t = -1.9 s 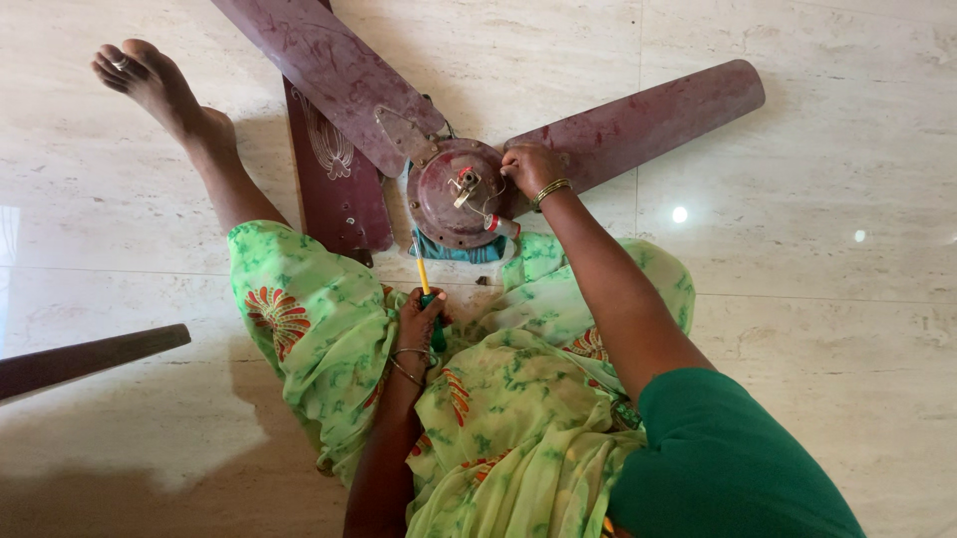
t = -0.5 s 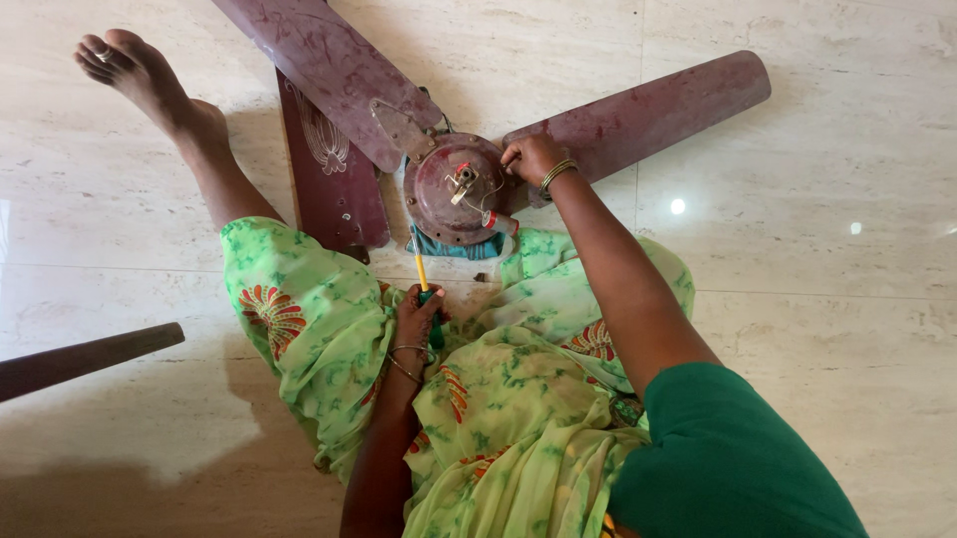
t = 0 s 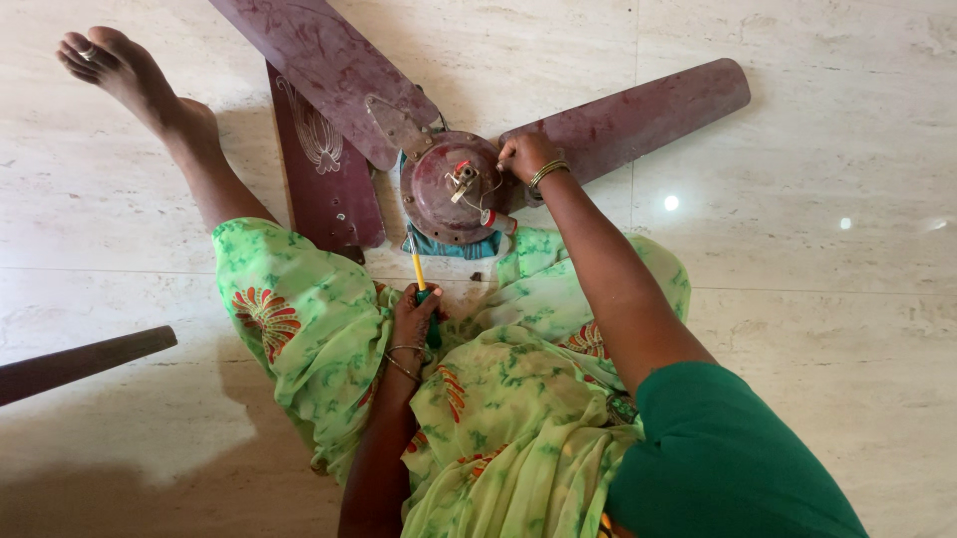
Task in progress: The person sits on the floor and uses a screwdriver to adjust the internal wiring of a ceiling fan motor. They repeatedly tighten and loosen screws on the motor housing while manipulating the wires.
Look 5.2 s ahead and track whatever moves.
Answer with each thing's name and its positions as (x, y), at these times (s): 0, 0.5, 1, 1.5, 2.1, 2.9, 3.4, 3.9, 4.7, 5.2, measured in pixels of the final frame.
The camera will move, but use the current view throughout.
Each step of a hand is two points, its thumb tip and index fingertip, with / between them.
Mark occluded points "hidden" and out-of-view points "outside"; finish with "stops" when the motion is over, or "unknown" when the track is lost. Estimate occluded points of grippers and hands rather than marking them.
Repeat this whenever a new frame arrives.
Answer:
green and yellow screwdriver: (422, 290) (421, 289) (410, 287) (480, 223) (608, 136) (587, 141) stops
left hand: (438, 290)/(435, 288) (437, 287)/(433, 286) (423, 285)/(421, 283) (479, 217)/(484, 209) (484, 177)/(481, 165) (490, 162)/(483, 149) (487, 168)/(475, 145) (459, 156)/(459, 154) (464, 155)/(463, 146) (463, 157)/(467, 157)
right hand: (500, 163)/(502, 161) (501, 165)/(501, 160) (512, 170)/(510, 153) (499, 274)/(508, 238) (652, 132)/(630, 130) (626, 128)/(608, 126) (626, 130)/(609, 127) (627, 130)/(612, 127) (623, 132)/(608, 129) (621, 132)/(604, 130)

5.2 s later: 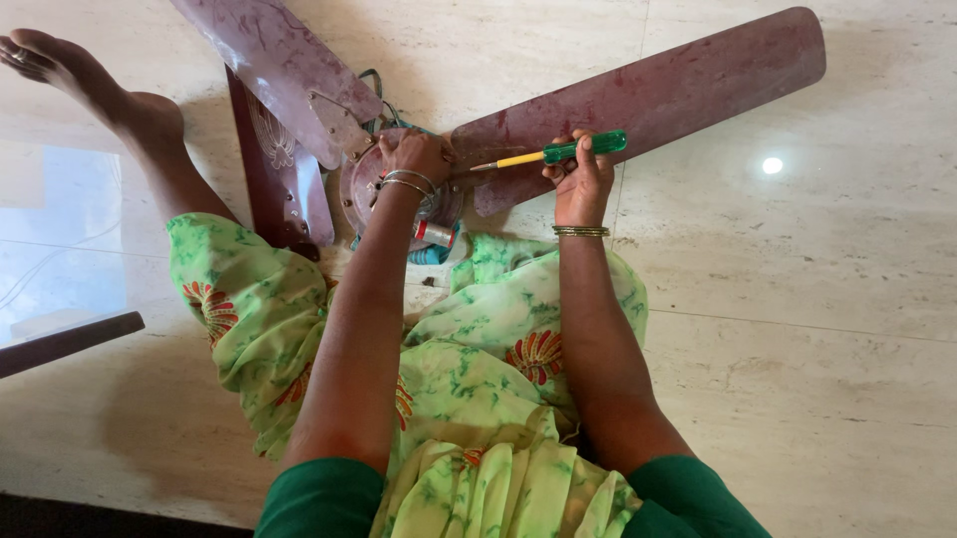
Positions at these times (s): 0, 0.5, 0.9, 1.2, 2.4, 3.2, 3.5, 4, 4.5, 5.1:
green and yellow screwdriver: (546, 154) (538, 156) (523, 154) (516, 156) (509, 170) (499, 167) (516, 158) (506, 157) (476, 120) (313, 204)
left hand: (443, 161)/(451, 159) (440, 164)/(450, 160) (444, 170)/(446, 158) (445, 169)/(449, 156) (442, 164)/(451, 160) (444, 167)/(454, 160) (452, 175)/(456, 155) (472, 187)/(468, 147) (450, 157)/(448, 153) (321, 243)/(330, 242)
right hand: (589, 141)/(580, 134) (575, 141)/(570, 133) (547, 145)/(552, 134) (531, 153)/(543, 139) (514, 178)/(522, 160) (502, 174)/(504, 157) (525, 162)/(532, 142) (519, 161)/(531, 139) (551, 128)/(535, 109) (471, 153)/(464, 135)

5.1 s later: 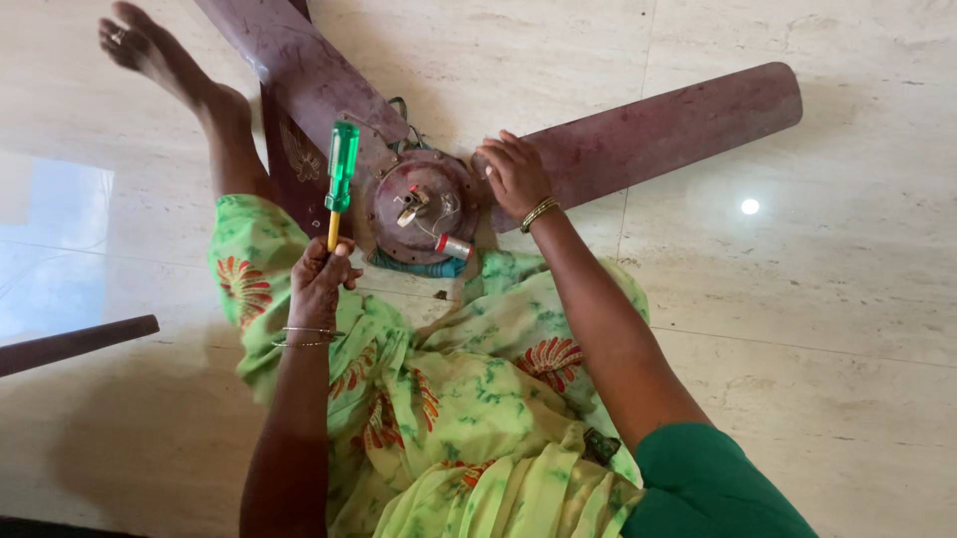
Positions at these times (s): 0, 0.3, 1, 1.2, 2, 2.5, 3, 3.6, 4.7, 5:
green and yellow screwdriver: (336, 205) (337, 209) (388, 200) (387, 198) (393, 195) (401, 195) (397, 194) stops
left hand: (344, 245)/(351, 245) (348, 239)/(353, 242) (385, 239)/(381, 210) (386, 239)/(383, 211) (392, 235)/(389, 209) (398, 234)/(395, 209) (393, 233)/(391, 208) stops
right hand: (491, 164)/(485, 146) (484, 255)/(486, 248) (481, 180)/(481, 165) (480, 176)/(477, 161) (501, 230)/(501, 204) (499, 259)/(498, 247) (492, 173)/(489, 153) (479, 173)/(472, 158) (488, 174)/(483, 165) (484, 177)/(487, 171)

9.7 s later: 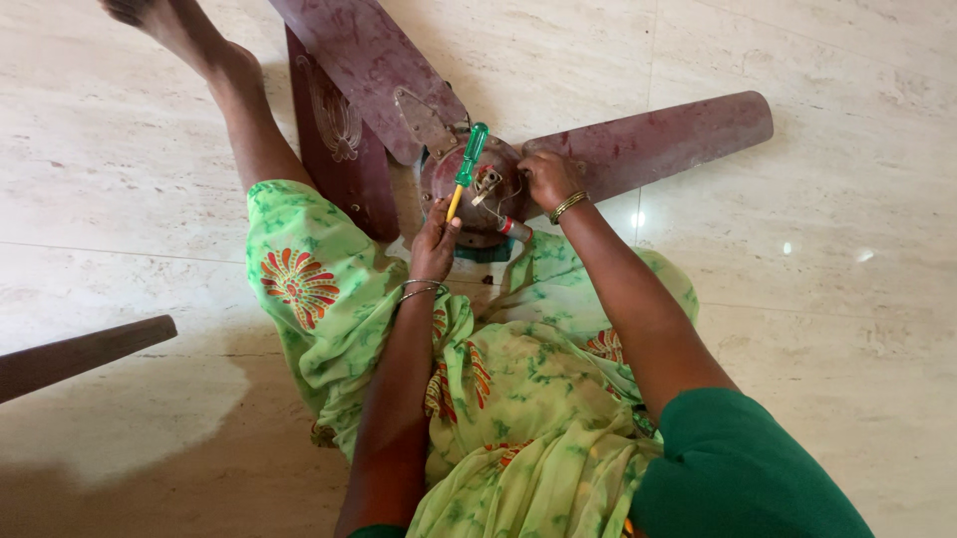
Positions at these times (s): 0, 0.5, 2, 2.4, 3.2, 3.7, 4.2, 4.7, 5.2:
right hand: (535, 175)/(521, 169) (541, 175)/(527, 166) (534, 172)/(525, 168) (536, 177)/(524, 168) (531, 169)/(522, 157) (530, 165)/(524, 149) (534, 176)/(519, 166) stops

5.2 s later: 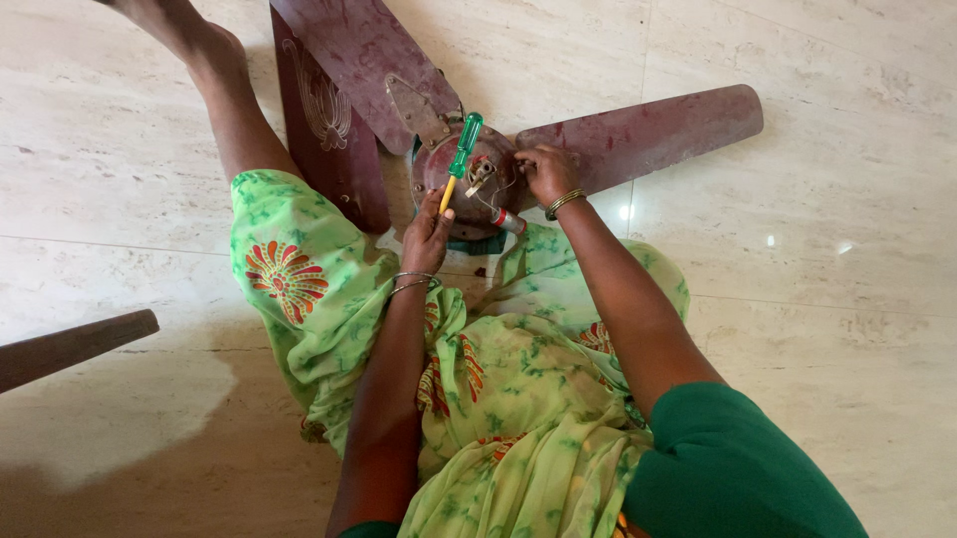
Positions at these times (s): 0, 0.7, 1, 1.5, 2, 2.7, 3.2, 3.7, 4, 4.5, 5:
right hand: (526, 166)/(519, 157) (524, 168)/(518, 158) (526, 166)/(518, 156) (531, 169)/(516, 152) (526, 166)/(523, 159) (523, 165)/(519, 158) (523, 164)/(520, 158) (519, 166)/(521, 162) (526, 171)/(522, 152) (521, 162)/(519, 153) (524, 149)/(516, 137)

